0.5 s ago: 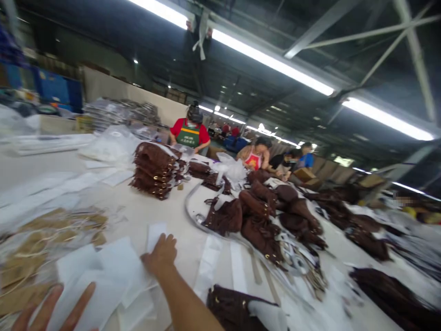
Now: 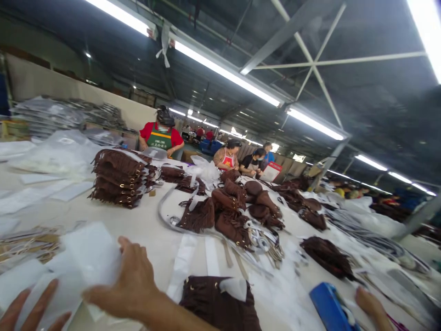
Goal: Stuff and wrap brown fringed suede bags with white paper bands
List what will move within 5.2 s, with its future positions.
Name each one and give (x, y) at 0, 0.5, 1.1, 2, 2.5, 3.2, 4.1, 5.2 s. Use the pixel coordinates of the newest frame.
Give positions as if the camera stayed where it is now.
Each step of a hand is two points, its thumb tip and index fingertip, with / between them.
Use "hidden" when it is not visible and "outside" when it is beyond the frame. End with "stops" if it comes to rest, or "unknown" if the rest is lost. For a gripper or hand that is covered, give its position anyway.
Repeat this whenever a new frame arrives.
brown fringed suede bag: (219, 305) (209, 326) (206, 314) (206, 307) (205, 310) (196, 312) (195, 312) (190, 305)
white foam sheet: (93, 257) outside outside outside outside outside outside outside
right hand: (85, 300)/(125, 237) outside outside outside outside outside outside outside

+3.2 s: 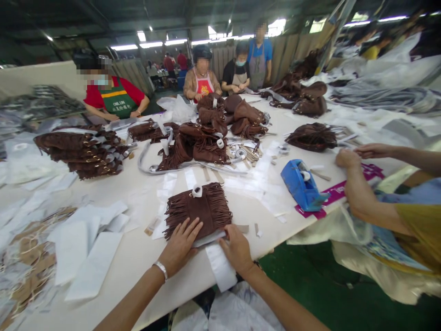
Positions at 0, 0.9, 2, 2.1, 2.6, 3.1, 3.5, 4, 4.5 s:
brown fringed suede bag: (198, 211) (199, 212) (191, 210) (190, 210) (194, 213) (211, 215) (214, 208) (218, 212) (209, 211)
left hand: (194, 244)/(203, 224) (199, 244)/(203, 226) (200, 243)/(204, 225) (200, 243)/(205, 225) (199, 243)/(205, 228) (199, 247)/(203, 230) (194, 244)/(197, 231) (194, 243)/(198, 230) (199, 245)/(203, 228)
right hand: (221, 237)/(223, 231) (233, 228)/(233, 226) (225, 206)/(220, 207) (224, 204)/(219, 205) (223, 210)/(229, 214) unknown

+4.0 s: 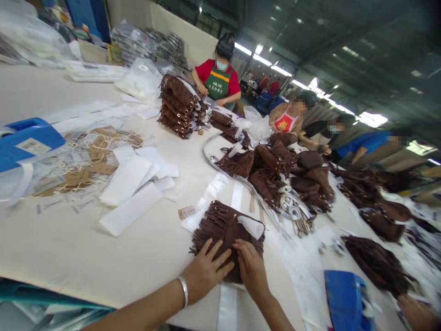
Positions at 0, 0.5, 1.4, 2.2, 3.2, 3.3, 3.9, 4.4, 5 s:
brown fringed suede bag: (229, 239) (236, 241) (238, 244) (235, 242) (234, 234) (232, 233) (234, 234) (233, 232) (235, 237)
white paper band: (227, 308) (227, 308) (227, 308) (227, 308) (227, 308) (227, 308) (242, 195) (246, 192) (246, 192)
left hand: (223, 273)/(236, 264) (223, 277)/(236, 263) (228, 274)/(240, 262) (226, 287)/(243, 262) (236, 239)/(247, 226) (236, 238)/(246, 226) (237, 239)/(246, 225) (237, 237)/(244, 225) (240, 239)/(245, 225)
right hand: (242, 252)/(234, 245) (255, 277)/(248, 266) (241, 315)/(234, 300) (247, 231)/(244, 231) (245, 194)/(243, 189) (240, 194)/(239, 187) (245, 190)/(245, 194) (257, 197)/(253, 208) (253, 203)/(252, 198)

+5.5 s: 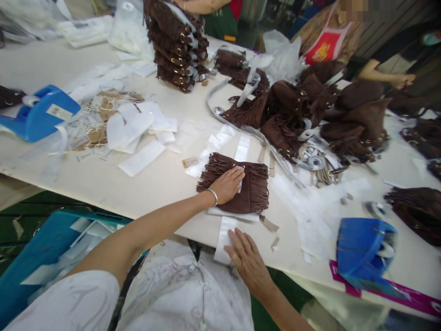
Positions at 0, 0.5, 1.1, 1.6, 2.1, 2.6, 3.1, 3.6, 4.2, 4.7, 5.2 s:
white paper band: (225, 239) (226, 243) (227, 246) (226, 244) (232, 213) (237, 188) (236, 189) (236, 187) (237, 184) stops
right hand: (233, 255)/(227, 249) (237, 250)/(234, 251) (238, 243)/(233, 244) (234, 273)/(225, 264) unknown

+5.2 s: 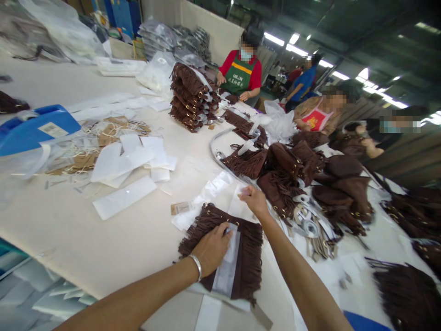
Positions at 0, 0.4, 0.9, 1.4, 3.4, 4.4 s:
piece of clear tape: hidden hidden hidden hidden outside (228, 249)
left hand: (228, 244)/(235, 234) (228, 250)/(234, 240) (221, 246)/(231, 238) (227, 250)/(234, 248) (227, 259)/(229, 257) (222, 254)/(224, 255)
right hand: (240, 197)/(242, 195) (235, 246)/(231, 247) (231, 255)/(226, 251) (228, 266)/(229, 260) outside (231, 255)/(229, 254)

